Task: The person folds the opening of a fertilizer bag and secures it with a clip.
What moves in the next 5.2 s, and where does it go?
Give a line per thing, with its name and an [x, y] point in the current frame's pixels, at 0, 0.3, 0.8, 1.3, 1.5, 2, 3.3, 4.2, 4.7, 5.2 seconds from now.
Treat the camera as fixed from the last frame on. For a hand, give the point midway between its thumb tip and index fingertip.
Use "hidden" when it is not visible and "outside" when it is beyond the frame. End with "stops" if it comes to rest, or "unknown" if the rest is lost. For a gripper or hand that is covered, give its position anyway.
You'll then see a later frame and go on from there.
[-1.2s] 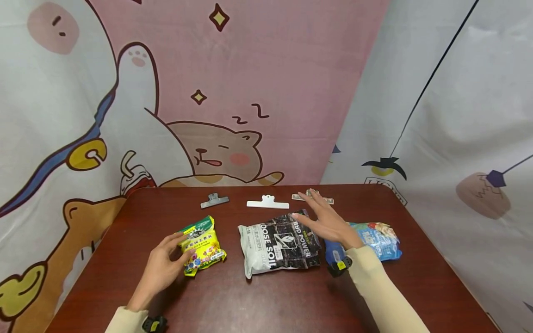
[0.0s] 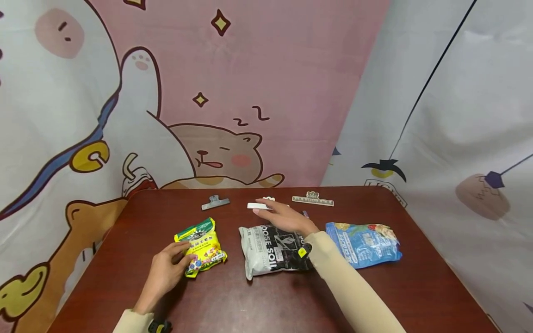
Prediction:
yellow and green fertilizer bag: [202, 248] [202, 248] [202, 248] [202, 248] [202, 248] [200, 248] [200, 248] [200, 246] [202, 241] [205, 234]
left hand: [199, 249] [198, 249] [197, 250] [181, 241] [179, 241] [176, 242] [181, 242] [182, 236] [185, 227] [189, 220]
right hand: [260, 206] [253, 206] [242, 209] [234, 212] [230, 214] [220, 220] [221, 230] [219, 224] [224, 221] [229, 221]

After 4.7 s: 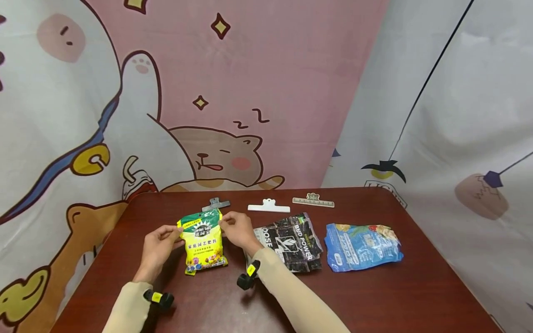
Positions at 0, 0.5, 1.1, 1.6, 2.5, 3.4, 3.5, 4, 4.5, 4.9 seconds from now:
left hand: [186, 229] [190, 222] [192, 221] [190, 223] [190, 218] [196, 224] [197, 224] stops

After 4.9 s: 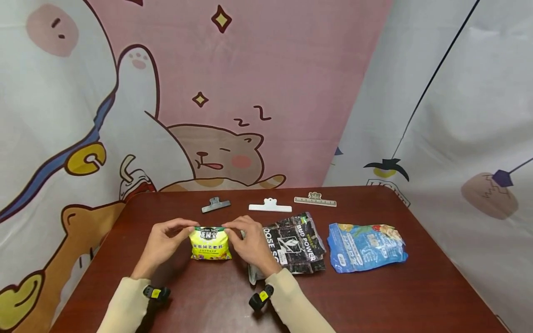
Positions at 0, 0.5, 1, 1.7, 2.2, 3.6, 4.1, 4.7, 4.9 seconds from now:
left hand: [201, 227] [212, 233] [211, 236] [210, 238] [207, 238] [205, 239] [201, 239] stops
right hand: [228, 228] [221, 233] [213, 235] [215, 236] [217, 236] [221, 237] [223, 237] stops

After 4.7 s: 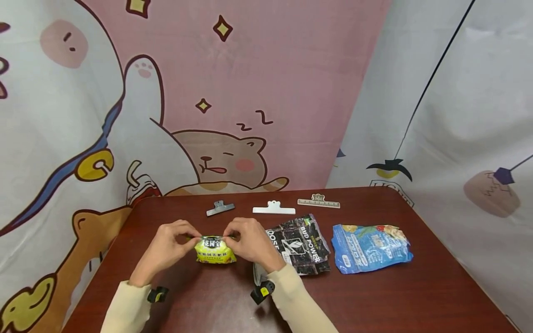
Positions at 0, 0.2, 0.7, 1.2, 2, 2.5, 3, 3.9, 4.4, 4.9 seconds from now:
left hand: [206, 241] [204, 242] [204, 241] [200, 240] [199, 239] [199, 238] [199, 236] stops
right hand: [229, 240] [230, 239] [232, 239] [236, 240] [238, 238] [238, 236] [236, 235] [235, 215] [233, 207] [229, 204]

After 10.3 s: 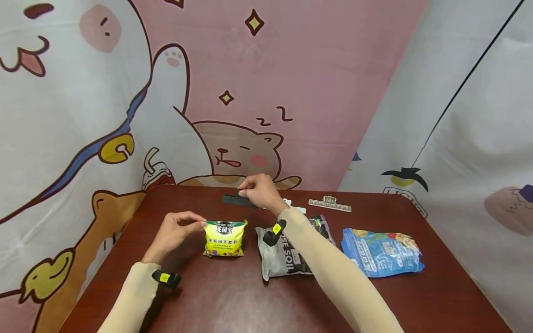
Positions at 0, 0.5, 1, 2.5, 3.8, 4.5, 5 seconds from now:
small dark gray clip: [239, 200] [239, 203] [238, 211] [221, 222] stops
right hand: [243, 192] [247, 197] [247, 205] [230, 215] [223, 218] [225, 213] [246, 211]

